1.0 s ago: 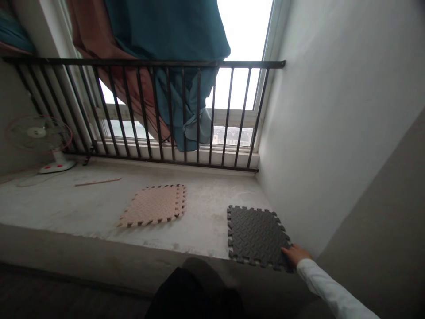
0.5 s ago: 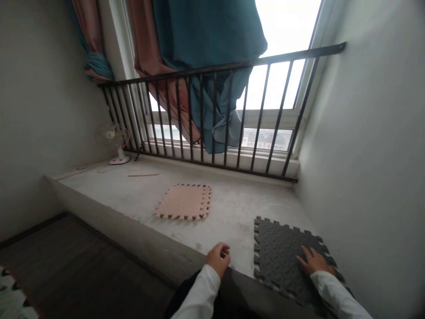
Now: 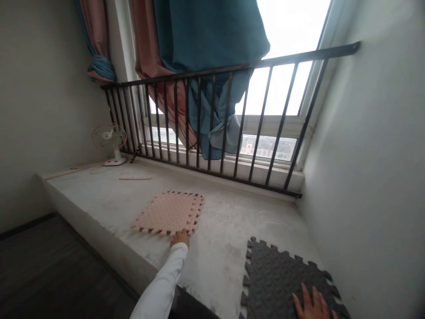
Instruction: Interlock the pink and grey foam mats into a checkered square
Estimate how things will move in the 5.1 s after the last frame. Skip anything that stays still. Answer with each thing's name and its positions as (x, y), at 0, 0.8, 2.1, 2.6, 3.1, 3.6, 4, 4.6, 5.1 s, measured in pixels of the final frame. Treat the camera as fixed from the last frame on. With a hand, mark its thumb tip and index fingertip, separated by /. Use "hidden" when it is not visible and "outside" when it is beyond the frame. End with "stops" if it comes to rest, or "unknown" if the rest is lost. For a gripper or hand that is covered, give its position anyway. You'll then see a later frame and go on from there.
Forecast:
pink foam mat: (171, 213) (213, 261) (216, 256) stops
left hand: (188, 238)/(185, 234) outside/(253, 310) outside/(243, 299) outside/(238, 305) (246, 304)/(240, 301) (262, 281)/(252, 258) (260, 280)/(250, 260) (261, 259)/(255, 244) (263, 296)/(260, 270)

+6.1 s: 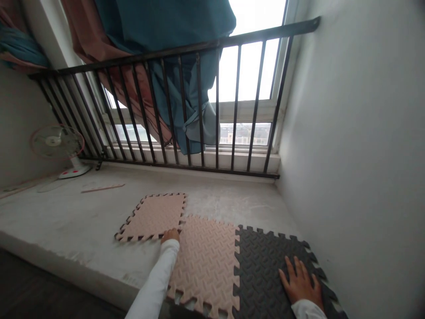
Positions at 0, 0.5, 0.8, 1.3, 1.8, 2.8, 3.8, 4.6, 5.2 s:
pink foam mat: (155, 216) (229, 200) (262, 215) (258, 216) (263, 213) stops
left hand: (174, 233)/(176, 235) (249, 225)/(246, 216) (225, 251)/(218, 235) (213, 257)/(208, 242) stops
right hand: (282, 272)/(286, 258) (280, 271)/(286, 258) (281, 272)/(286, 259) (281, 241)/(283, 235) (285, 233)/(291, 233) (279, 241)/(288, 233) (278, 240)/(292, 234) (269, 237)/(275, 232) (248, 234)/(252, 227)

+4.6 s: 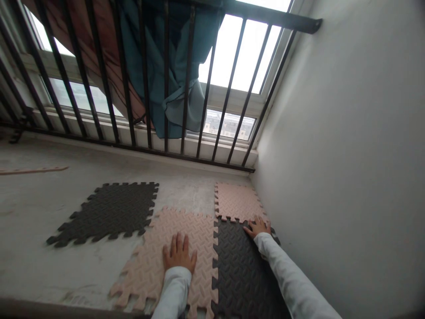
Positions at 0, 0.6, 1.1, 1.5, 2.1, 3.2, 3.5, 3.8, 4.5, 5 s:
grey foam mat: (111, 211) (111, 211) (111, 211) (116, 209) (185, 192) (195, 194) stops
left hand: (190, 252)/(186, 237) (190, 252)/(186, 236) (192, 250)/(188, 237) (143, 224)/(149, 221) (205, 202)/(208, 197) (215, 214)/(218, 207) (221, 216)/(221, 208) (200, 207)/(193, 198) (176, 211)/(169, 202) (178, 212)/(169, 202)
right hand: (243, 227)/(248, 221) (226, 225)/(229, 218) (227, 219)/(233, 212) stops

